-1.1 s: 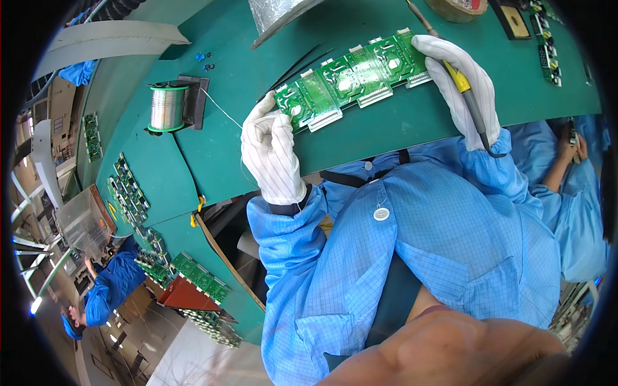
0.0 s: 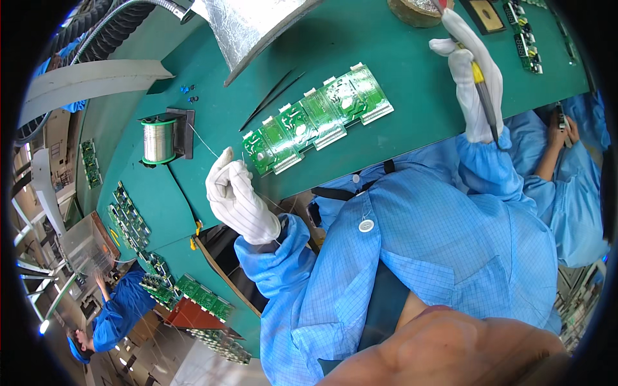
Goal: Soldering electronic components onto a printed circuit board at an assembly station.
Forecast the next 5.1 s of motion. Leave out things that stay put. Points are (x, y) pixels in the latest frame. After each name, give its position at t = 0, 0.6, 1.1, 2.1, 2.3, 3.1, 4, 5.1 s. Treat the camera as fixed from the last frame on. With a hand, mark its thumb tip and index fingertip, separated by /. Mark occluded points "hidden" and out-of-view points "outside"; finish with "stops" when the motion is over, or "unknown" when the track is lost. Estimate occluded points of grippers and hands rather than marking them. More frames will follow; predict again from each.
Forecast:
green circuit board panel: (317, 118) (320, 112) (323, 111) (323, 104) (321, 102) (320, 106) (329, 113) (361, 85)
soldering iron with yellow and gray handle: (477, 72) (425, 101) (431, 106) (427, 135) (423, 148) (460, 90) (404, 133) (418, 110)
thin silver solder wire: (210, 150) (233, 162) (235, 162) (237, 162) (236, 162) (235, 161) (217, 161) (227, 151)
left hand: (235, 161)/(237, 158) (308, 118)/(302, 115) (311, 117)/(304, 110) (329, 128)/(322, 119) (332, 125)/(323, 118) (321, 121)/(310, 118) (268, 147)/(266, 146) (285, 101)/(289, 97)
right hand: (459, 55)/(441, 25) (402, 94)/(378, 76) (411, 97)/(387, 77) (394, 130)/(375, 121) (393, 131)/(374, 123) (444, 80)/(420, 53) (389, 133)/(373, 115) (401, 130)/(387, 91)

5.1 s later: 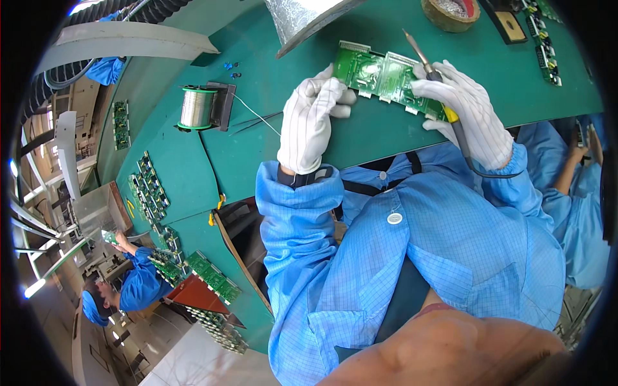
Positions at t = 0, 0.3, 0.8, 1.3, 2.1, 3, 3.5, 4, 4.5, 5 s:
green circuit board panel: (396, 79) (402, 112) (397, 114) (386, 114) (391, 110) (389, 97) (386, 98) (383, 97) (412, 110) outside
soldering iron with yellow and gray handle: (446, 104) (465, 115) (461, 111) (446, 114) (482, 109) (475, 96) (471, 95) (432, 99) (470, 104) hidden
thin silver solder wire: (266, 123) (264, 131) (262, 136) (259, 137) (259, 138) (259, 139) (260, 149) (259, 148) (256, 148) (276, 152)
left hand: (326, 83)/(329, 82) (331, 125)/(335, 126) (329, 132)/(332, 130) (319, 125)/(321, 125) (305, 126)/(311, 127) (313, 123)/(316, 123) (311, 111)/(315, 117) (311, 110)/(313, 115) (312, 114)/(314, 118) (348, 112)/(342, 111)
right hand: (430, 123)/(419, 83) (448, 147)/(436, 103) (448, 157)/(434, 104) (434, 145)/(417, 104) (458, 146)/(460, 90) (452, 110)/(451, 74) (445, 108)/(439, 75) (417, 136)/(403, 85) (450, 147)/(450, 100) unknown

